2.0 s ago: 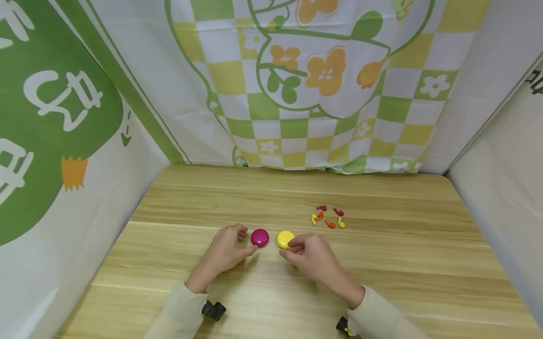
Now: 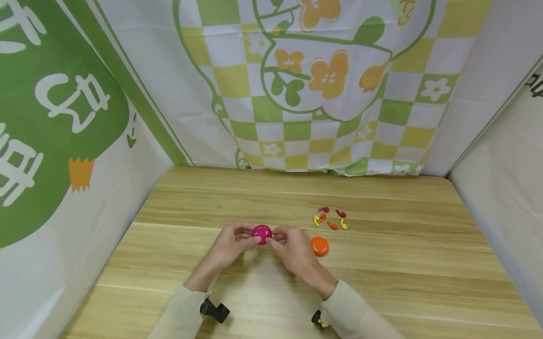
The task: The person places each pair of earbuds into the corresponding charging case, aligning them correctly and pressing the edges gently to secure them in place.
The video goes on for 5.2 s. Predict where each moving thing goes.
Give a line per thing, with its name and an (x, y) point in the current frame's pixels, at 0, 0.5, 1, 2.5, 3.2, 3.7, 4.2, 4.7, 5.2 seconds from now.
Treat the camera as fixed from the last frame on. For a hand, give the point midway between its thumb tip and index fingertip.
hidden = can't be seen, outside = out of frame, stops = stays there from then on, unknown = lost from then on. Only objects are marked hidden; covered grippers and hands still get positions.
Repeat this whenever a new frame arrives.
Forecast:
magenta charging case: (262, 234) (274, 240) (284, 246) (288, 248) (290, 248) (290, 248) (286, 249) stops
left hand: (253, 233) (265, 239) (276, 244) (280, 249) (280, 249) (280, 251) (276, 252) (271, 252) (270, 251)
right hand: (260, 237) (275, 242) (285, 242) (286, 245) (288, 241) (289, 241) (300, 237) (326, 226) (341, 216)

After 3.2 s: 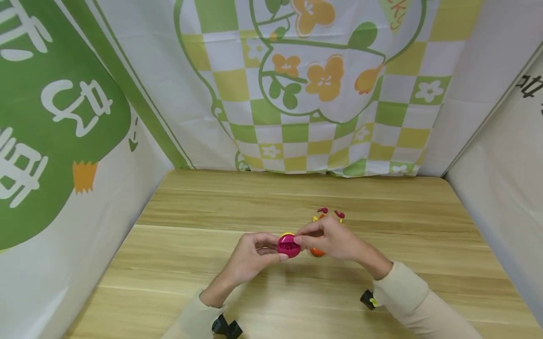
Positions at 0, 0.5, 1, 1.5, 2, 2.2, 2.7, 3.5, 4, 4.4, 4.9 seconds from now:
right hand: (287, 240) (287, 240) (299, 237) (325, 226) (339, 216) (341, 215) (335, 215) (331, 215) (331, 214) stops

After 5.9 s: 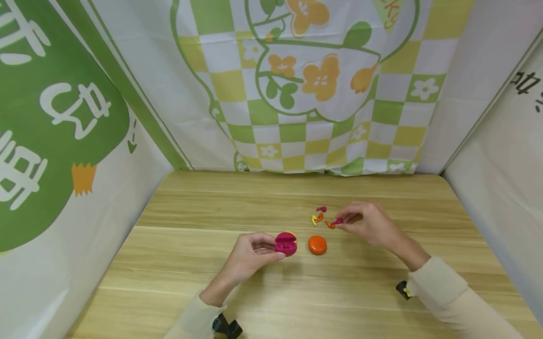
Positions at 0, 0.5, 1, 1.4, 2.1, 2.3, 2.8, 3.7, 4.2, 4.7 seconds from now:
magenta earbud: (338, 221) (330, 224) (320, 226) (313, 228) (301, 236) (299, 238) (298, 242) stops
right hand: (329, 222) (322, 225) (313, 226) (308, 231) (297, 234) (297, 235) (295, 240) (294, 244) stops

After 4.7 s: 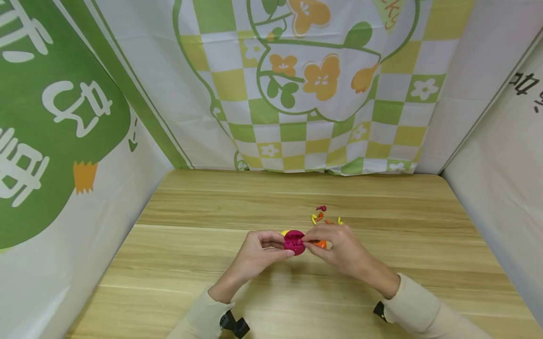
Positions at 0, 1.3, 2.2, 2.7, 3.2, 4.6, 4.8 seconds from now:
right hand: (296, 243) (320, 204) (313, 206) (312, 207) (310, 209) (309, 200) (309, 202)

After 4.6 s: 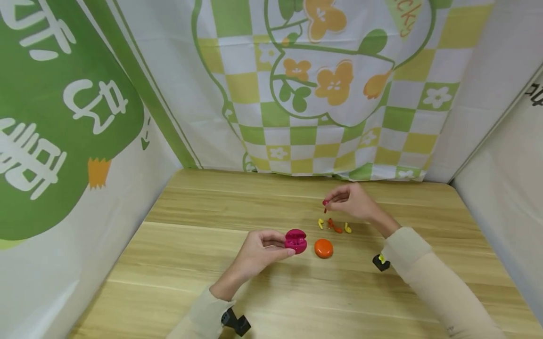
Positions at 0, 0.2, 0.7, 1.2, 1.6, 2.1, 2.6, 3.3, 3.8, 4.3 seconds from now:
magenta earbud: (325, 204) (325, 206) (325, 208) (319, 216) (310, 222) (300, 229) (298, 230) (298, 233) (298, 234) hidden
right hand: (317, 203) (318, 205) (317, 208) (311, 217) (303, 223) (293, 229) (292, 230) (292, 233) (293, 236) (301, 220)

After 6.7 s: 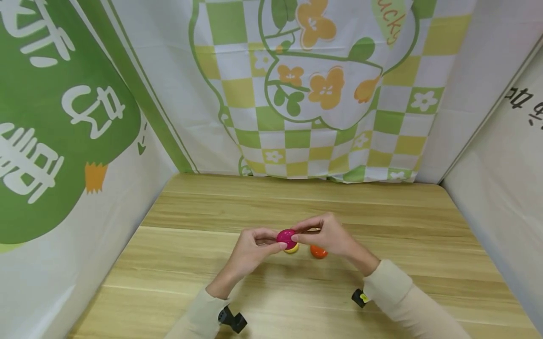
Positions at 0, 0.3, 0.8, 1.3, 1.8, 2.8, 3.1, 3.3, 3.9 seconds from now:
magenta charging case: (287, 239) (277, 233) (264, 226) (260, 233) (261, 236) (261, 231) (261, 231) (261, 231) hidden
yellow charging case: (292, 250) (292, 250) (292, 250) (292, 250) (292, 250) (292, 242) (292, 242) (291, 242) (289, 236)
left hand: (278, 240) (269, 233) (255, 224) (251, 232) (252, 233) (276, 244) (278, 246) (280, 246) (283, 238)
right hand: (284, 233) (274, 228) (261, 220) (258, 227) (258, 229) (289, 240) (287, 244) (287, 243) (289, 236)

